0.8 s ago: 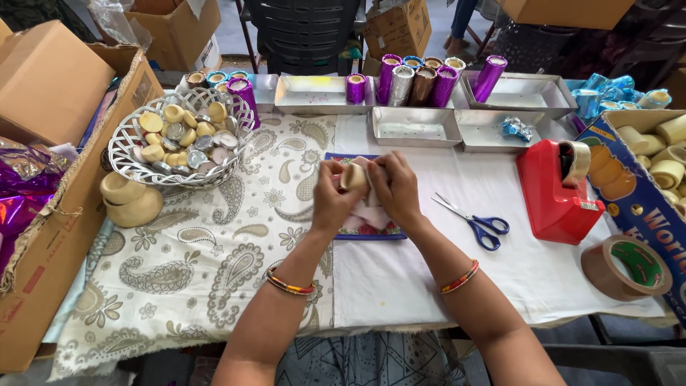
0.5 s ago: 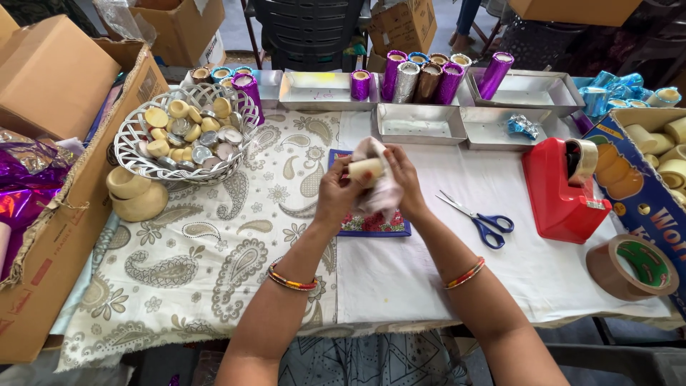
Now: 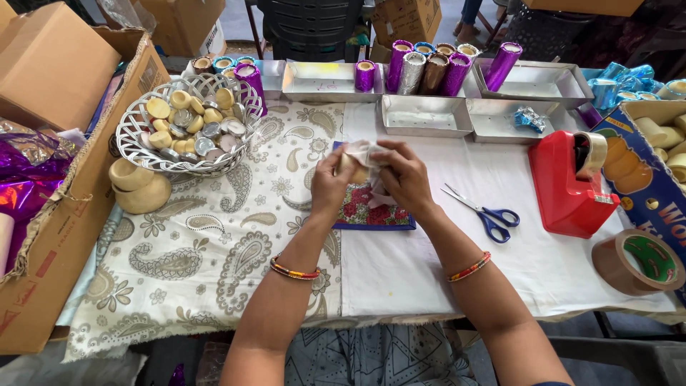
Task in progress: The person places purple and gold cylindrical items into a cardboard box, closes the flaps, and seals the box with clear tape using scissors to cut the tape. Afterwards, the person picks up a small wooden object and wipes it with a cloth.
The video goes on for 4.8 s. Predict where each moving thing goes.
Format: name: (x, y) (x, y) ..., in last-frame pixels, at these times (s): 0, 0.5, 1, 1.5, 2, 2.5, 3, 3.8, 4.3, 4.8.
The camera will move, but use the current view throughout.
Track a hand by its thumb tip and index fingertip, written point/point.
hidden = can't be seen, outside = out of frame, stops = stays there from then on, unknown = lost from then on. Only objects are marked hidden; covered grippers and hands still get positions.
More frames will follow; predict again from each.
small cream wooden cup: (353, 167) (351, 163) (340, 158) (363, 179) (362, 174) (356, 168) (354, 170) (355, 171) stops
left hand: (357, 159)/(349, 144) (357, 161)/(340, 140) (338, 153)/(329, 144) (373, 189)/(361, 161) (369, 182)/(356, 153) (369, 180)/(355, 148) (365, 179)/(356, 149) stops
right hand: (382, 167)/(374, 154) (364, 166)/(364, 143) (382, 167)/(372, 149) (371, 161)/(364, 146) (375, 162)/(373, 151) (376, 170)/(376, 155) (373, 172)/(372, 156) (369, 179)/(367, 163) stops

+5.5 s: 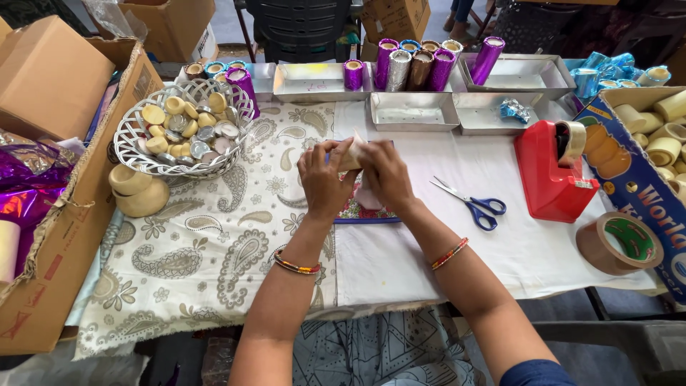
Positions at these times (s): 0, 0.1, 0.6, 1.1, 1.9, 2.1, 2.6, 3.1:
white wiping cloth: (364, 166) (365, 166) (373, 170) (364, 171) (361, 167) (353, 159) stops
left hand: (355, 169)/(349, 137) (356, 169)/(350, 138) (363, 165)/(346, 134) (344, 150)/(340, 129) (329, 146)/(331, 141) (321, 143)/(328, 137) (322, 141)/(334, 136) (328, 141)/(336, 133)
right hand: (360, 166)/(357, 149) (365, 156)/(365, 142) (380, 143)/(379, 136) (363, 159)/(361, 145) (358, 153)/(359, 139) (348, 168)/(345, 153) stops

